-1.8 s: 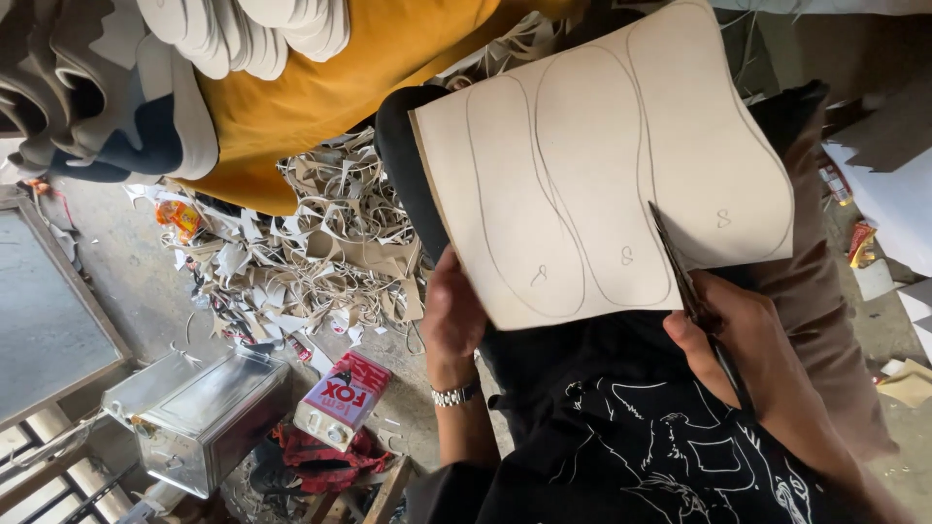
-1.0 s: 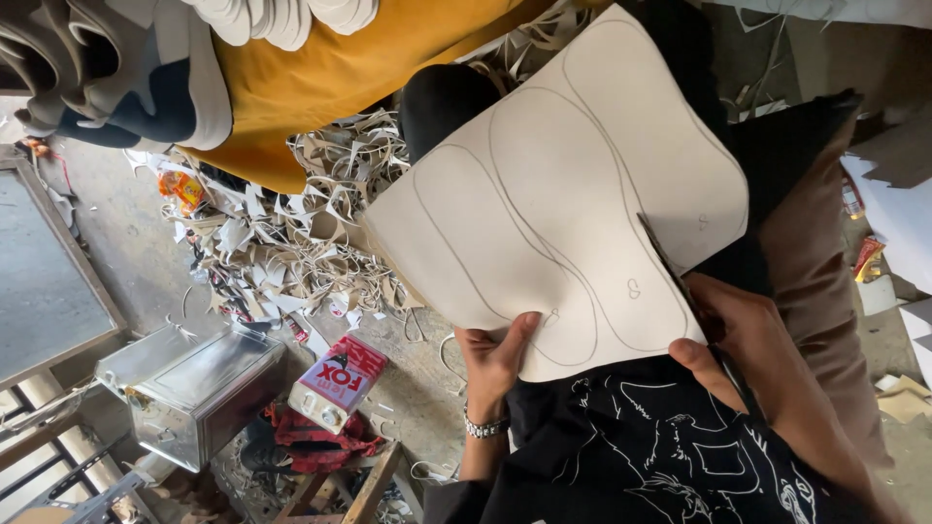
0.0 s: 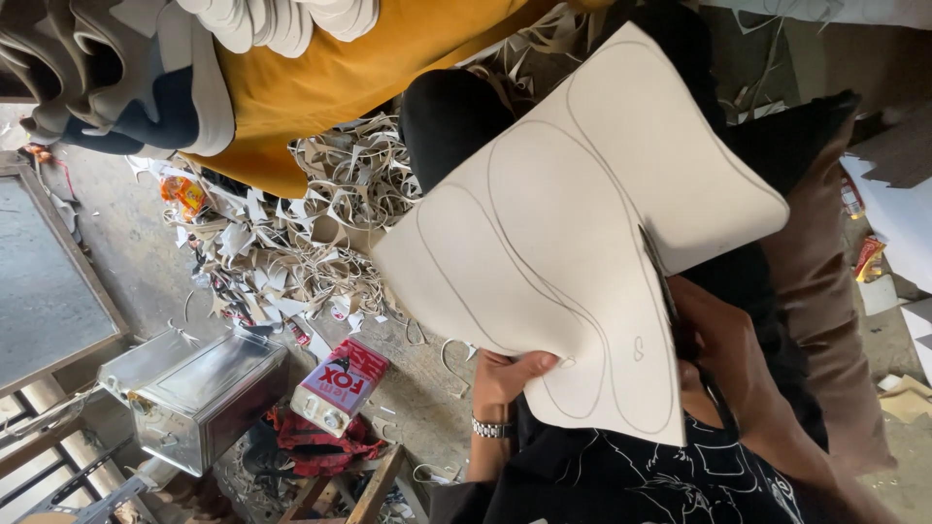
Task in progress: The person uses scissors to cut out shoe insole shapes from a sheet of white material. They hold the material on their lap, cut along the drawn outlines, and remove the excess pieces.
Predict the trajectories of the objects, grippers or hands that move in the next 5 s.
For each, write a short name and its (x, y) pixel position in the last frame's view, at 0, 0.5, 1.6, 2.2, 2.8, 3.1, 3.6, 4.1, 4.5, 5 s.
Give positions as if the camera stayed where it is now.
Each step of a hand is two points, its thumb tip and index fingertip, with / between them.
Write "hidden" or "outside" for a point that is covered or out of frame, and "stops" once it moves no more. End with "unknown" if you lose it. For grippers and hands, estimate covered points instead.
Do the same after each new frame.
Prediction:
black-handled metal scissors: (676, 317) (683, 323) (698, 312) (705, 296) (736, 269) (739, 249) (741, 233) (734, 220) (732, 213) (721, 197)
white sheet with insole outlines: (571, 240) (571, 252) (593, 259) (591, 235) (558, 206) (539, 198) (531, 213) (528, 226) (536, 240) (567, 260)
left hand: (550, 358)/(540, 365) (567, 372)/(561, 361) (571, 378)/(566, 373) (532, 340)/(494, 278) (647, 176)/(610, 167) (643, 161)/(616, 158) (644, 163)/(608, 158) (653, 167)/(606, 164) (658, 179)/(631, 171) (667, 183)/(636, 171)
right hand: (679, 372)/(661, 349) (677, 368)/(680, 347) (678, 370)/(705, 334) (677, 347)/(704, 316) (694, 303)/(733, 270) (697, 281)/(740, 257) (691, 266)/(746, 246) (687, 252)/(746, 234) (683, 243)/(738, 226) (671, 232)/(721, 202)

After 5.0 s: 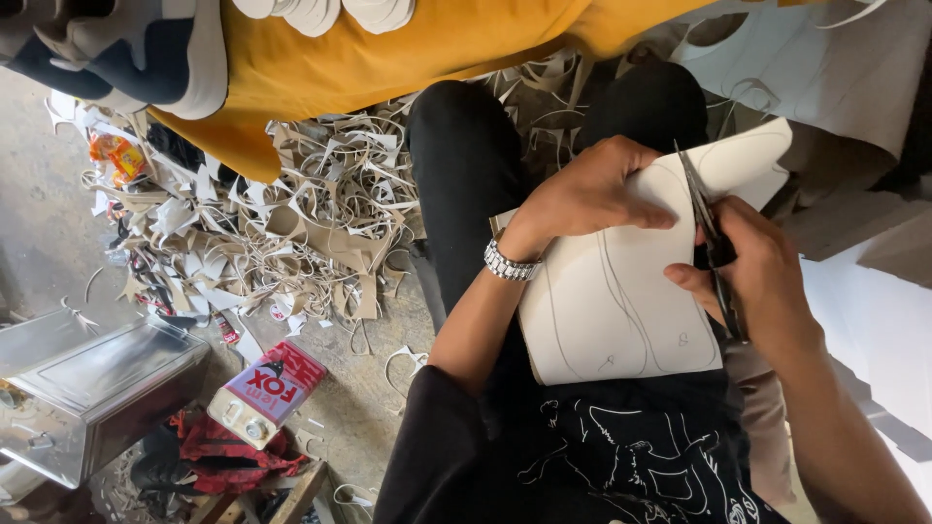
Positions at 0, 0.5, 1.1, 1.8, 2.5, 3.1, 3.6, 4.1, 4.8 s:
black-handled metal scissors: (712, 245) (703, 248) (784, 260) (732, 343) (712, 363) (725, 374) (737, 370) (756, 374) (756, 370)
white sheet with insole outlines: (615, 279) (600, 257) stops
white insole piece: hidden (767, 167) (797, 90) (635, 317) (621, 322) (630, 339) (644, 368) (641, 377) (632, 422)
left hand: (673, 224)/(647, 209) (753, 132)/(705, 131) (786, 90)/(789, 92) (670, 314)/(625, 297) (642, 309)/(596, 323) (662, 336)/(599, 335) (678, 372)/(631, 352) (684, 386)/(662, 345) (685, 413)/(568, 389)
right hand: (668, 270)/(708, 249) (648, 255)/(721, 241) (740, 273)/(762, 268) (677, 361)/(697, 330) (657, 407)/(697, 364) (662, 407)/(699, 353) (670, 413)/(717, 354) (681, 426)/(735, 355) (685, 418)/(739, 365)

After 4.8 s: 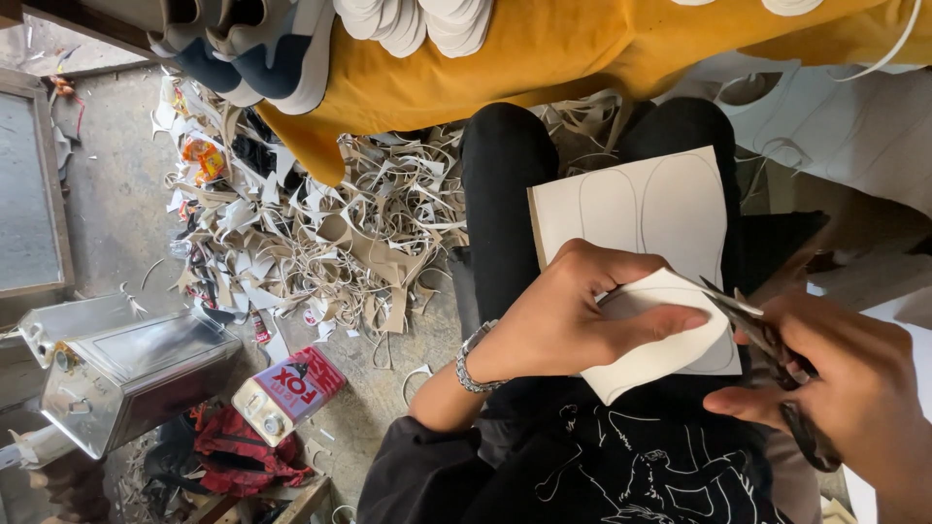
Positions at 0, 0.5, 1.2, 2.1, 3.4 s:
black-handled metal scissors: (772, 354) (768, 347) (761, 340) (751, 337) (743, 356)
white insole piece: (654, 335) (639, 344) (623, 356) (607, 284) (566, 287)
left hand: (698, 324)/(600, 310) (691, 331)/(601, 316) (689, 329)/(624, 329) (551, 323)/(577, 270) (631, 327)/(676, 324)
right hand: (703, 396)/(757, 352) (701, 394)/(776, 353) (692, 382)/(765, 339) (682, 358)/(725, 318) (688, 403)/(719, 337)

